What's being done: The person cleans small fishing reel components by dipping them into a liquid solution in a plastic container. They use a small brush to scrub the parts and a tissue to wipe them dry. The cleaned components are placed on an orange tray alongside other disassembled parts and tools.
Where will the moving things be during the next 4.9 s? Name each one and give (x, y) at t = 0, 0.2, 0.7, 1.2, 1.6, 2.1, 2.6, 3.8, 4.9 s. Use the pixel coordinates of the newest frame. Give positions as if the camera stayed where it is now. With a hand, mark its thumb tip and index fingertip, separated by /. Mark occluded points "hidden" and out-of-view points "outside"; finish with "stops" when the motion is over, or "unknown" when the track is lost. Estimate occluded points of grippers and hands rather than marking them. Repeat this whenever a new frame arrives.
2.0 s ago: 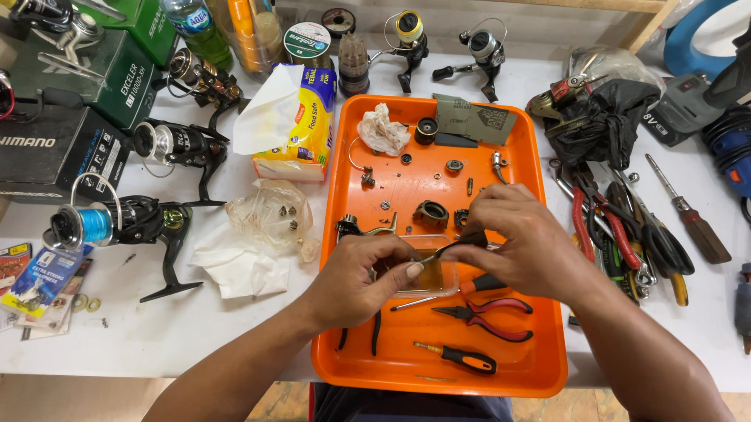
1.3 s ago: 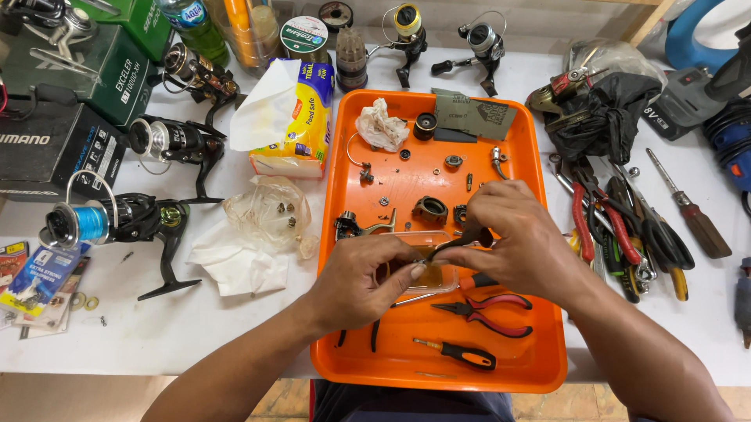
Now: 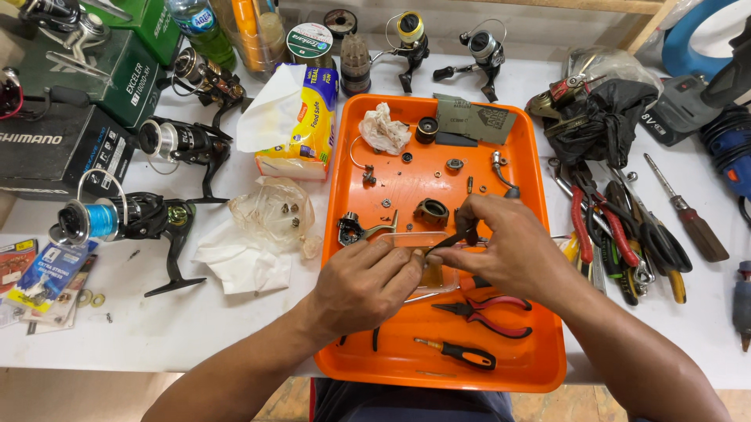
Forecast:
small dark sandpaper strip: (462, 232) (466, 230) (464, 234) (463, 240) (468, 241) (463, 246) (450, 251) (403, 260) (403, 260)
left hand: (426, 264)/(417, 259) (425, 272)/(419, 263) (420, 273)/(417, 261) (422, 271)/(420, 264) (425, 272)/(421, 268) (424, 273)/(420, 274) (423, 276)/(420, 278) (392, 257)/(387, 257) (385, 248)/(381, 248)
right hand: (434, 255)/(462, 235) (442, 254)/(465, 235) (439, 254)/(462, 239) (435, 257)/(461, 247) (445, 254)/(466, 247) (435, 261)/(467, 261) (436, 264)/(461, 268) (453, 243)/(458, 222) (414, 334)/(414, 256)

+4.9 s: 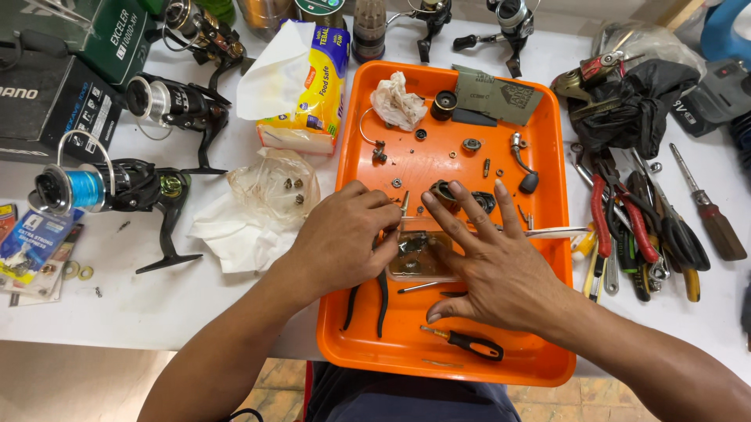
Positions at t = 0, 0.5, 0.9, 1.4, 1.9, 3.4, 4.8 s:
white and pink toothbrush: (526, 236) (526, 236) (526, 236) (515, 232) (493, 241) (499, 250) (496, 235)
left hand: (398, 231)/(392, 230) (398, 240)/(395, 235) (400, 242)/(398, 229) (407, 245)/(398, 242) (407, 246)/(399, 242) (417, 242)/(407, 251) (418, 240)/(419, 235)
right hand: (425, 323)/(427, 240) (448, 243)/(448, 249) (435, 248)/(434, 251) (513, 236)/(514, 228) (503, 248)/(487, 235) (482, 265)/(492, 260) (499, 230)/(488, 230)

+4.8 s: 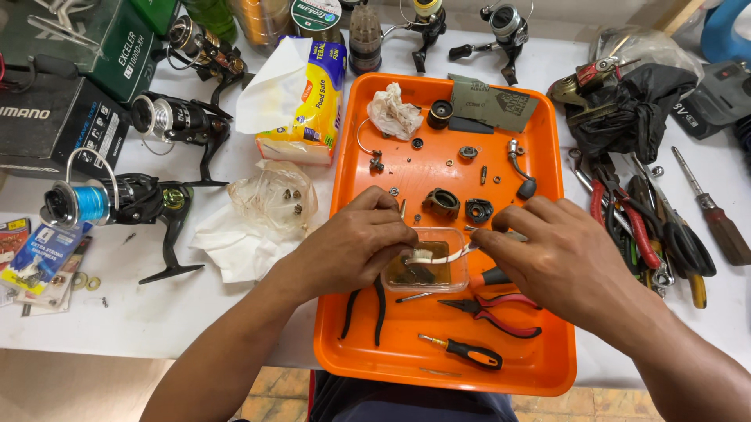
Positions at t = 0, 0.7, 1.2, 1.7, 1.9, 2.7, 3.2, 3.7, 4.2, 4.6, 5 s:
thin metal reel shaft: hidden (410, 246) (414, 240) (418, 233) (420, 230) (429, 227) (436, 243) (452, 154) (428, 172) stops
white and pink toothbrush: (473, 246) (510, 244) (515, 253) stops
left hand: (411, 249)/(412, 244) (403, 238)/(403, 234) (412, 238)/(411, 234) (415, 244)/(419, 230) (417, 237)/(418, 222) (421, 243)/(422, 234) (435, 257)/(435, 248) (431, 265)/(431, 258) (416, 244)/(409, 236) (410, 251)/(409, 238) (419, 270)/(425, 245)
right hand: (491, 238)/(480, 238) (520, 250)/(512, 232) (514, 266)/(509, 247) (469, 269)/(470, 232) (422, 263)/(433, 249) (437, 257)/(436, 243) (443, 243)/(444, 238) (476, 132)/(482, 127) (444, 143)/(452, 141) (455, 151)/(459, 147) (485, 145)/(485, 138)

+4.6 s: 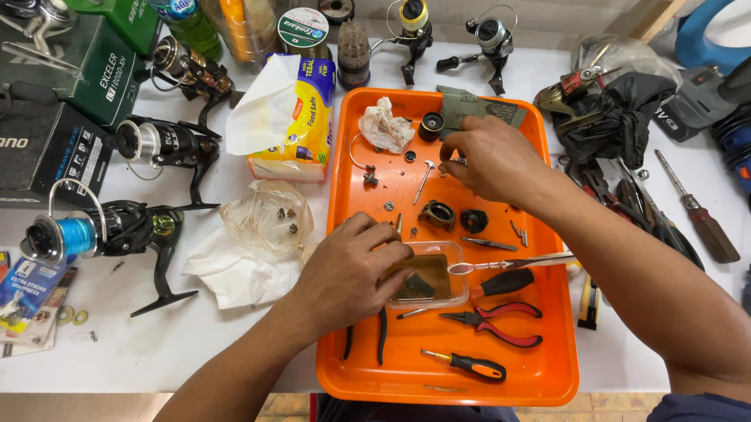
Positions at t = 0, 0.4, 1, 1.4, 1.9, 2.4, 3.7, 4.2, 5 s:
dark reel body with stem: (355, 227) (355, 227) (355, 227) (355, 227) (355, 227) (355, 227) (410, 197) (351, 239) (347, 233)
left hand: (411, 268)/(410, 255) (420, 286)/(426, 261) (417, 271)/(419, 249) (407, 248)/(407, 230) (367, 206)/(368, 192) (351, 183)/(352, 166) (363, 200)/(362, 183) (347, 194)/(343, 178) (351, 197)/(348, 183)
right hand: (449, 163)/(452, 159) (478, 157)/(478, 149) (480, 189)/(472, 176) (483, 220)/(475, 204) (446, 228)/(450, 202) (404, 225)/(394, 206) (443, 193)/(450, 186) (379, 218)/(380, 211) (369, 186)/(379, 172)

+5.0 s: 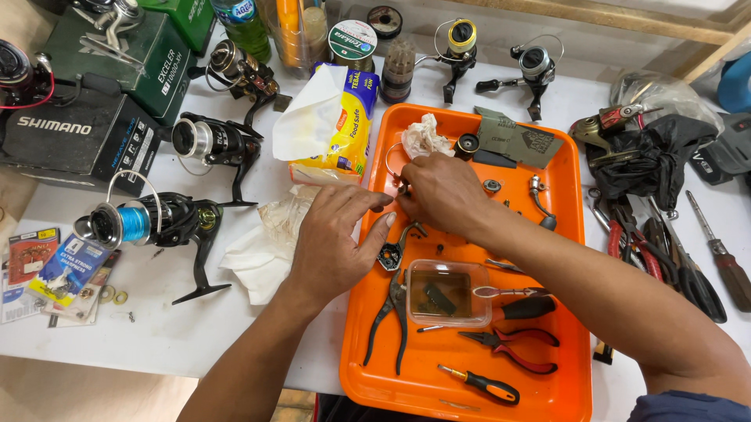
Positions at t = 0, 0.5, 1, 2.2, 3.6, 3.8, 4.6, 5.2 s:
small round dark reel gear: (404, 188) (489, 201) (483, 250) (487, 272) (490, 271) (490, 268) stops
left hand: (394, 215)/(391, 201) (430, 230)/(430, 213) (482, 262)/(484, 235) (479, 285)/(484, 261) (485, 285)/(486, 261) (485, 280)/(486, 259) (478, 279)/(480, 254) (475, 282)/(481, 257)
right hand: (402, 199)/(413, 187) (485, 210)/(495, 188) (477, 252)/(489, 243) (491, 274)/(495, 269) (493, 273)/(493, 263) (493, 270)/(488, 259) (490, 266)/(485, 256) (489, 271)/(490, 259)

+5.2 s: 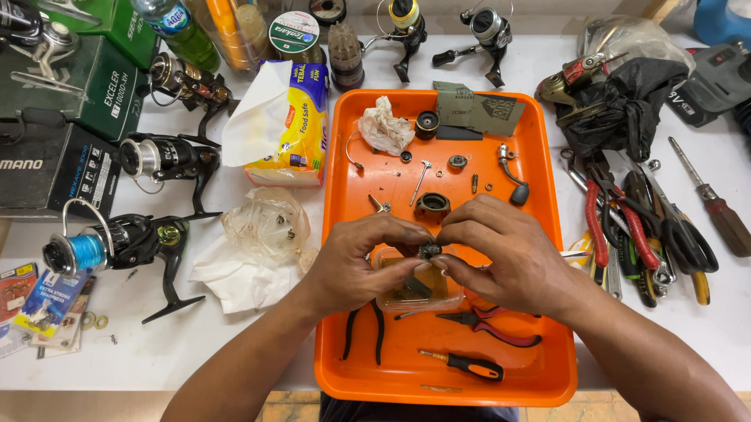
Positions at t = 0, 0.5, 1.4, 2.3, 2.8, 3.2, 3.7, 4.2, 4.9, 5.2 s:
small round dark reel gear: (429, 250) (427, 250) (427, 246) (361, 175) (378, 181) (398, 186) (397, 162) (396, 130) (390, 122) (434, 217)
crumpled stained tissue: (385, 127) (385, 127) (385, 127) (376, 129) (369, 151) (398, 153) (399, 129) (387, 107) (382, 148) (373, 142)
small torn tissue scrap: hidden hidden hidden hidden hidden hidden hidden hidden (473, 131) (457, 199)
left hand: (425, 265)/(428, 238) (422, 266)/(423, 231) (427, 265)/(430, 241) (362, 184)/(361, 171) (380, 195)/(379, 171) (405, 202)/(402, 179) (403, 176)/(396, 155) (404, 141)/(396, 124) (395, 135)/(390, 119) (435, 238)/(442, 209)
right hand: (436, 252)/(436, 240) (441, 253)/(438, 241) (436, 252)/(436, 252) (393, 144)/(391, 118) (392, 140)/(388, 133) (424, 148)/(403, 112) (417, 117)/(413, 107) (408, 108)/(403, 96) (485, 135)/(480, 115) (463, 200)/(464, 186)

